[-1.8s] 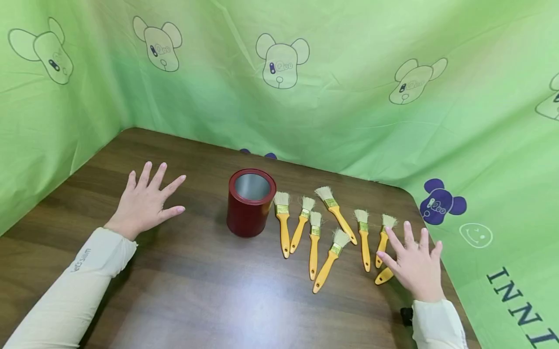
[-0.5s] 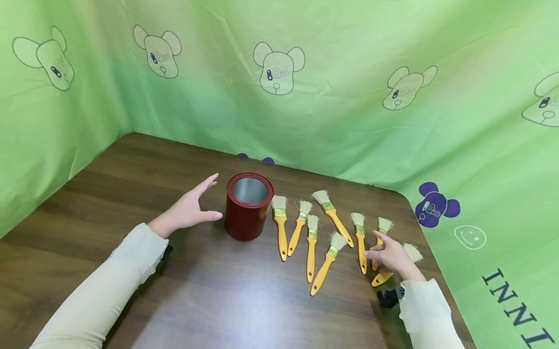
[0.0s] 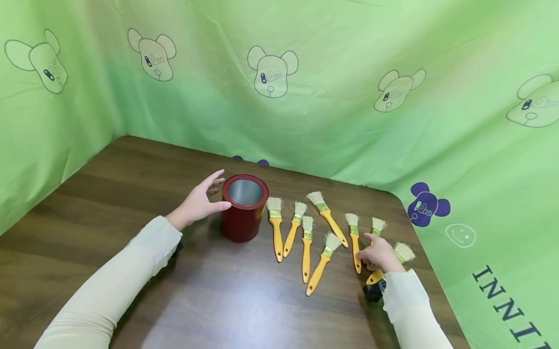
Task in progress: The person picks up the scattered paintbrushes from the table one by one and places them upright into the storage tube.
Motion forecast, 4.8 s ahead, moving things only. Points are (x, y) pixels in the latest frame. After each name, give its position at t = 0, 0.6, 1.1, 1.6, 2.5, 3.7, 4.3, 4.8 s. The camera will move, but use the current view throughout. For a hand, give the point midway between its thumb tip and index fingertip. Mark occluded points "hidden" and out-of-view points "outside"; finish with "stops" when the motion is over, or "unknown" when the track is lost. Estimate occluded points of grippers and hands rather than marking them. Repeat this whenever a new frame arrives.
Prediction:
narrow yellow-handled paintbrush: (355, 241) (355, 242) (351, 241) (349, 239) (342, 187) (308, 162) (283, 157) (269, 158)
right hand: (377, 246) (376, 242) (368, 246) (365, 246) (352, 198) (310, 171) (288, 170) (275, 171)

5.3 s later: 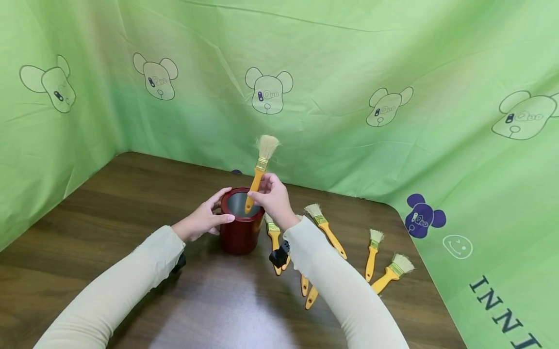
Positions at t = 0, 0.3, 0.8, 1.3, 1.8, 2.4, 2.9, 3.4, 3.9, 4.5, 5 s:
narrow yellow-handled paintbrush: (259, 174) (257, 176) (242, 206) stops
wide yellow-handled paintbrush: (326, 229) (326, 229) (326, 229) (326, 229) (326, 229) (326, 229) (328, 231) (326, 232) (325, 227) (324, 206) (314, 195)
yellow-handled paintbrush: (313, 293) (313, 293) (313, 293) (313, 293) (313, 293) (313, 293) (313, 293) (319, 281) (315, 286) stops
right hand: (267, 186) (266, 188) (278, 186) (311, 199) (347, 227) (350, 234) (349, 238) (345, 244) (341, 238) (337, 219) (326, 208)

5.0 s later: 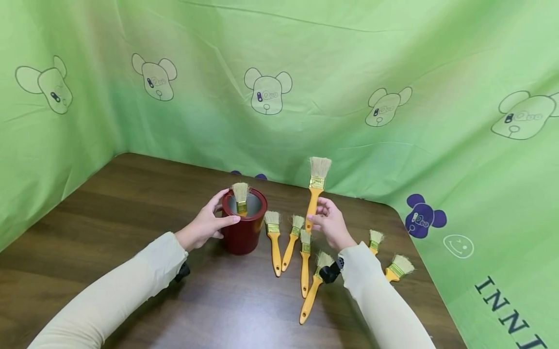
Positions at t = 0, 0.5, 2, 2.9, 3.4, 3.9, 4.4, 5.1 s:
wide yellow-handled paintbrush: (314, 195) (298, 182) (262, 168) (264, 172) (251, 200) stops
right hand: (326, 208) (308, 196) (272, 184) (276, 186) (280, 190) (346, 218) unknown

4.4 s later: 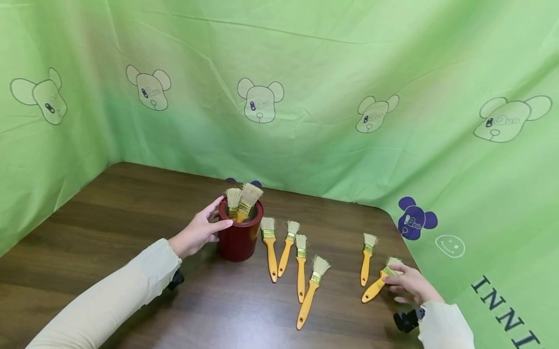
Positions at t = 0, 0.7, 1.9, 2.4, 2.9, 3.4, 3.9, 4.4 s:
wide yellow-handled paintbrush: (383, 280) (381, 278) (374, 274) (377, 249) (346, 227) (302, 192) (268, 168) (261, 169)

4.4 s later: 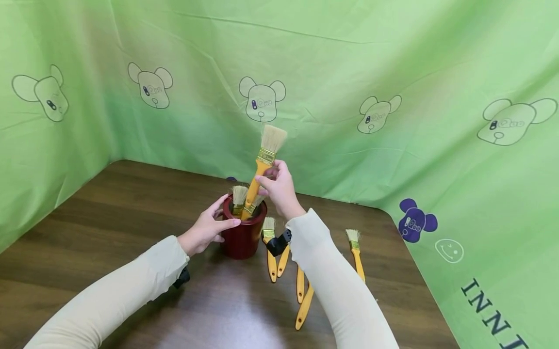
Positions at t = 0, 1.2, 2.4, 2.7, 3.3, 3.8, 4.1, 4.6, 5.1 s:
wide yellow-handled paintbrush: (262, 168) (265, 188) (238, 206) stops
narrow yellow-handled paintbrush: (357, 256) (357, 256) (357, 256) (357, 256) (357, 256) (356, 256) (355, 255) (353, 255) (345, 245)
right hand: (276, 169) (279, 191) (334, 218) (358, 238) (375, 260) (373, 264) (373, 265) (372, 264) (363, 253)

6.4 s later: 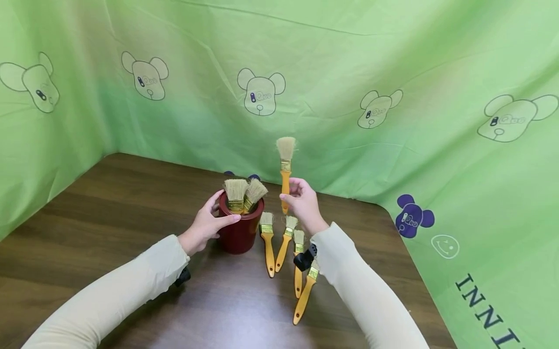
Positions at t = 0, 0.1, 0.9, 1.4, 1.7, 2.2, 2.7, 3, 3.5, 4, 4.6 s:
narrow yellow-handled paintbrush: (286, 175) (282, 174) (252, 169) (257, 179) (255, 191) (238, 207) stops
narrow yellow-handled paintbrush: (299, 263) (299, 263) (299, 263) (299, 263) (299, 263) (299, 263) (299, 263) (301, 260) (302, 253) (296, 248) (294, 251)
right hand: (298, 188) (295, 187) (263, 180) (268, 190) (270, 192) (288, 201) (317, 252) (316, 265) (317, 260) (311, 256) (310, 258)

